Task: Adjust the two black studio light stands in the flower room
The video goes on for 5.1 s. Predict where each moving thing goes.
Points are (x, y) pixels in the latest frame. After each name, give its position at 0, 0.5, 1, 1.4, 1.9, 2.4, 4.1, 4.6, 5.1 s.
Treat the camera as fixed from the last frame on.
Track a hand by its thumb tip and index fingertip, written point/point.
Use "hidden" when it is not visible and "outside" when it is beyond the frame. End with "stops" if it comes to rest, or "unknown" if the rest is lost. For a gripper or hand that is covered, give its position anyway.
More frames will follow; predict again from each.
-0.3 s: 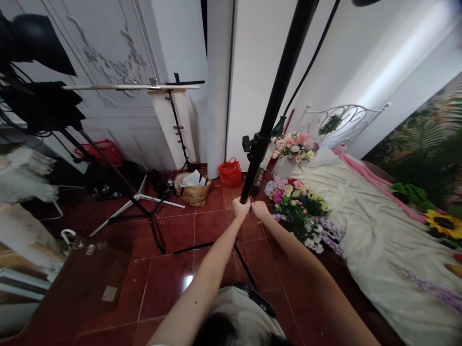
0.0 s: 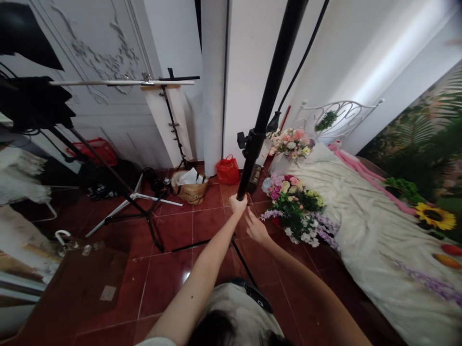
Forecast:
black light stand with dome reflector lamp: (251, 152) (254, 151) (243, 177) (238, 190) (238, 194) (238, 193) (237, 194) (234, 197) (227, 198)
right hand: (250, 224)/(246, 215) (239, 159)/(255, 142) (235, 169)/(245, 162) (234, 187)/(241, 181) (233, 204)/(239, 195) (248, 225)/(248, 215) unknown

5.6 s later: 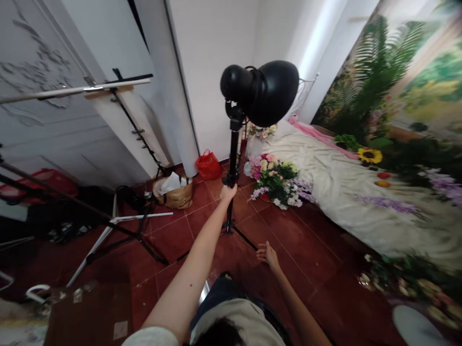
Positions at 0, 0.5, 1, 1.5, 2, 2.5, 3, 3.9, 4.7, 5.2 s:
black light stand with dome reflector lamp: (231, 177) outside stops
left hand: (237, 185)/(232, 188) (263, 219)/(253, 216) outside unknown
right hand: (266, 241)/(260, 247) (337, 316)/(325, 316) outside unknown

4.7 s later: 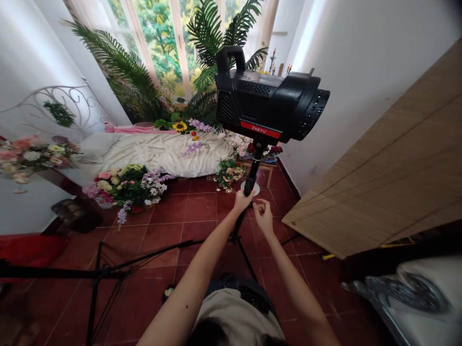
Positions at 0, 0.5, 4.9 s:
black light stand with dome reflector lamp: (25, 272) (25, 272) outside
left hand: (255, 191)/(252, 193) (256, 191)/(252, 192) outside

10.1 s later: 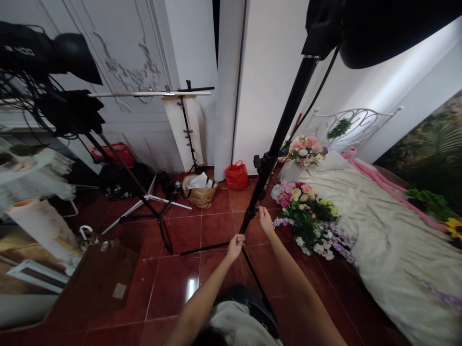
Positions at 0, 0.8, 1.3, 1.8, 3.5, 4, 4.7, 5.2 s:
left hand: (246, 236)/(245, 236) (277, 314)/(279, 313) outside unknown

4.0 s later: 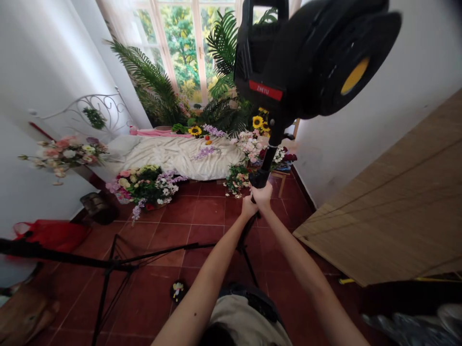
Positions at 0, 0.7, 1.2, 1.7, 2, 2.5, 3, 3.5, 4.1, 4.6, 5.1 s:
black light stand with dome reflector lamp: (25, 249) (25, 249) (25, 249) (25, 249) (25, 249) (25, 249) (25, 249) (25, 249) (25, 249) (25, 249) outside
black light stand with red-labelled LED light: (262, 176) (268, 160) (267, 163) (267, 164) (267, 164) (266, 164) (265, 165) (266, 165) (277, 160) (277, 160) hidden
left hand: (262, 202)/(259, 203) (263, 199)/(260, 202) (262, 197)/(258, 204) (263, 197)/(259, 204) (263, 197)/(259, 204) (264, 198)/(259, 204) (265, 200)/(261, 202) (263, 203)/(259, 202) (195, 229)/(196, 230) (36, 267)/(39, 269) outside
right hand: (249, 182)/(253, 182) (256, 161)/(261, 159) (258, 213)/(257, 221) (257, 219)/(253, 220) (262, 213)/(256, 218) (262, 213)/(257, 218) (259, 216)/(262, 221) (263, 213)/(258, 227) (259, 214)/(254, 228) (229, 221)/(223, 226) (79, 242)/(84, 247)

